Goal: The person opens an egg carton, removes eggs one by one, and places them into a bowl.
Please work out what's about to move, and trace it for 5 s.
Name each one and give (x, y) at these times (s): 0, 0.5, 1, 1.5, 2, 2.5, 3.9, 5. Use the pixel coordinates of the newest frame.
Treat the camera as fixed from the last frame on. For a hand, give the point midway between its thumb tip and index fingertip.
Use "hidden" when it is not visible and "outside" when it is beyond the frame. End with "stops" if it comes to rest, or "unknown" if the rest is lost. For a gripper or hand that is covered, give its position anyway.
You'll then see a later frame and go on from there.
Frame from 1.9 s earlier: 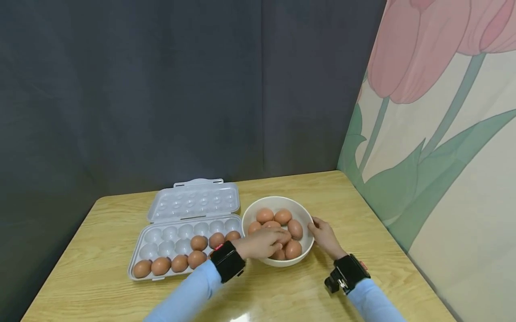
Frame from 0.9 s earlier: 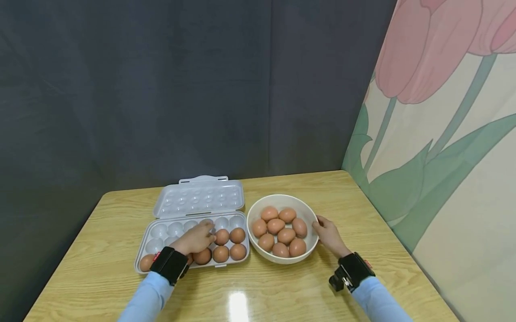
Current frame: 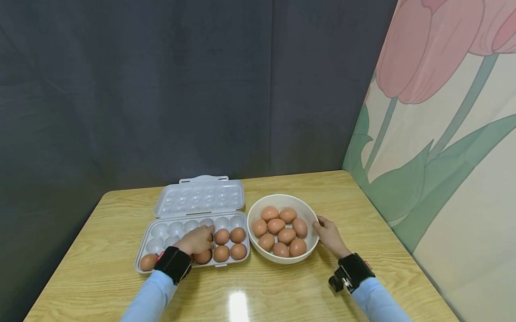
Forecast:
brown egg: (207, 238) (208, 238) (207, 238) (207, 237) (218, 224) (265, 217) hidden (305, 236)
left hand: (220, 242) (219, 243) (218, 242) (220, 239) (232, 225) (278, 223) (318, 234) (302, 229)

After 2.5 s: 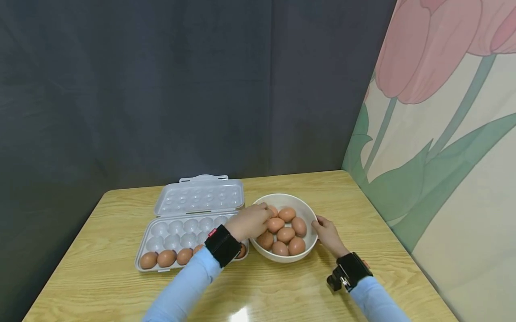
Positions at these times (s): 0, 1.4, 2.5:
brown egg: (264, 216) hidden (305, 235)
left hand: (277, 222) (318, 233) (301, 229)

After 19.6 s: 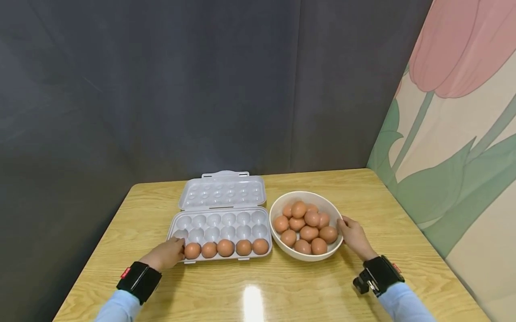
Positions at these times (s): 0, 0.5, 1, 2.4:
brown egg: (177, 251) (178, 251) (177, 250) (200, 222)
left hand: (190, 253) (193, 248) (191, 249) (217, 218)

